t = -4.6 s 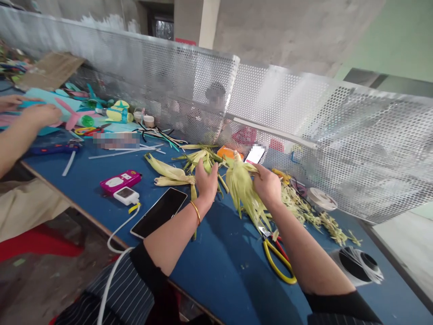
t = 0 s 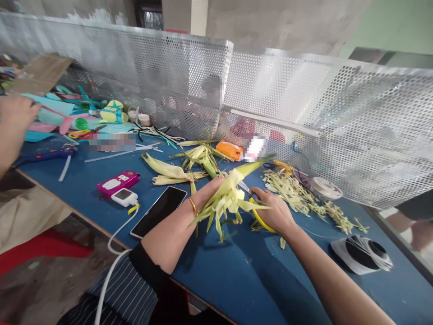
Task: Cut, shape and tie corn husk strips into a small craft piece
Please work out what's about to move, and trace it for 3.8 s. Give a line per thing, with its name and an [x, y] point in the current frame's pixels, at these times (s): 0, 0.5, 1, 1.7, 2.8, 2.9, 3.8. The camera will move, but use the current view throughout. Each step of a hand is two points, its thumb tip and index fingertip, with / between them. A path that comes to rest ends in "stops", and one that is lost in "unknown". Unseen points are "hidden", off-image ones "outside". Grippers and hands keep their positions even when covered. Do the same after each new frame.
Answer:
scissors with red and yellow handles: [254, 201] [250, 199] [248, 195] [272, 188] [264, 177] [269, 162] [261, 212]
corn husk bunch on its stem: hidden [227, 189] [226, 191] [239, 195] [249, 189] [244, 182] [234, 165]
right hand: [253, 200]/[249, 192] [248, 197]/[246, 192] [245, 192]/[243, 191] [259, 180]/[259, 180] [258, 174]/[253, 164] [265, 162]/[266, 149] [246, 207]/[250, 206]

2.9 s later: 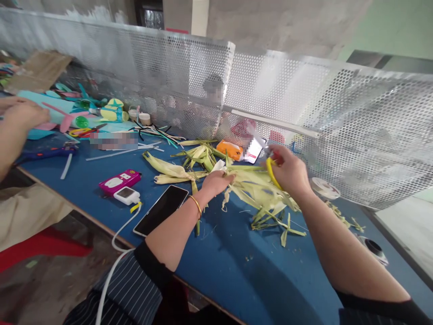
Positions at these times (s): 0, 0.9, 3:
scissors with red and yellow handles: [271, 162] [262, 211] [246, 206]
corn husk bunch on its stem: [245, 181] [236, 165] [226, 167]
left hand: [237, 178]/[226, 182] [234, 169]/[234, 174] [230, 171]/[227, 176]
right hand: [266, 163]/[268, 149] [248, 206]/[251, 205] [229, 195]/[236, 205]

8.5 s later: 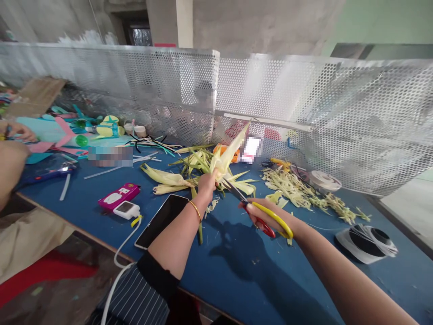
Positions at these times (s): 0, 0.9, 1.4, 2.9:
scissors with red and yellow handles: [256, 208] [267, 200] [258, 205] [247, 206]
right hand: [244, 203]/[243, 212] [262, 197]/[250, 196] [244, 208]/[247, 210] [231, 197]/[244, 209]

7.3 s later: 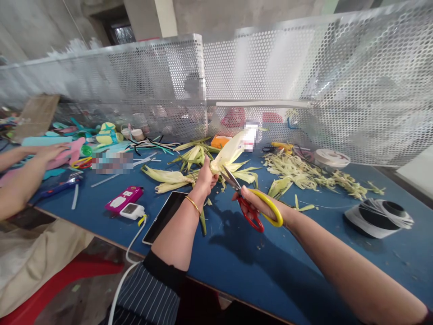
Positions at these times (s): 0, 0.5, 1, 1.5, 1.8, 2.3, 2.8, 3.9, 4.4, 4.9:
scissors with red and yellow handles: [248, 197] [243, 191] [243, 191] [240, 189] [238, 187] [242, 181] [317, 216] [285, 237] [249, 218] [234, 201]
corn husk bunch on its stem: [219, 163] [221, 164] [221, 164] [219, 166] [219, 169] [212, 167] [207, 162] [221, 187] [217, 187] [208, 184]
left hand: [206, 156]/[214, 175] [213, 159]/[216, 175] [214, 160]/[217, 176] [214, 160]/[216, 177] [216, 163]/[215, 179] [206, 158]/[215, 173] [204, 153]/[216, 164] [215, 167]/[235, 185] [200, 167]/[221, 172] [189, 170]/[207, 176]
right hand: [238, 187]/[234, 202] [231, 181]/[231, 196] [229, 184]/[235, 197] [224, 181]/[231, 194] [223, 178]/[228, 191] [234, 164]/[228, 184] [339, 197]/[285, 204] [277, 241]/[262, 233] [232, 218]/[238, 220] [218, 194]/[226, 208]

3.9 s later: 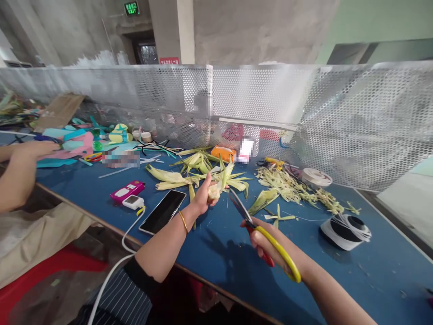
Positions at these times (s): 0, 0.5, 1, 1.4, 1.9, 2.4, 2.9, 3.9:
scissors with red and yellow handles: [258, 232] [233, 217] [222, 201] [268, 207] [317, 220] [311, 217] [319, 223] [302, 229]
corn husk bunch on its stem: [214, 190] [211, 190] [203, 187] [210, 191] [259, 171] [263, 167] [254, 169] [254, 169]
left hand: [210, 171]/[225, 188] [198, 170]/[215, 176] [189, 172]/[203, 179] [206, 176]/[214, 184] [264, 167]/[260, 170] [264, 169]/[264, 164] [239, 171]/[243, 171] [204, 178]/[204, 180]
right hand: [250, 232]/[243, 230] [219, 214]/[225, 219] [209, 193]/[215, 207] [278, 196]/[251, 199] [330, 207]/[296, 206] [307, 207]/[295, 207] [299, 211]/[305, 216] [298, 225]/[313, 234]

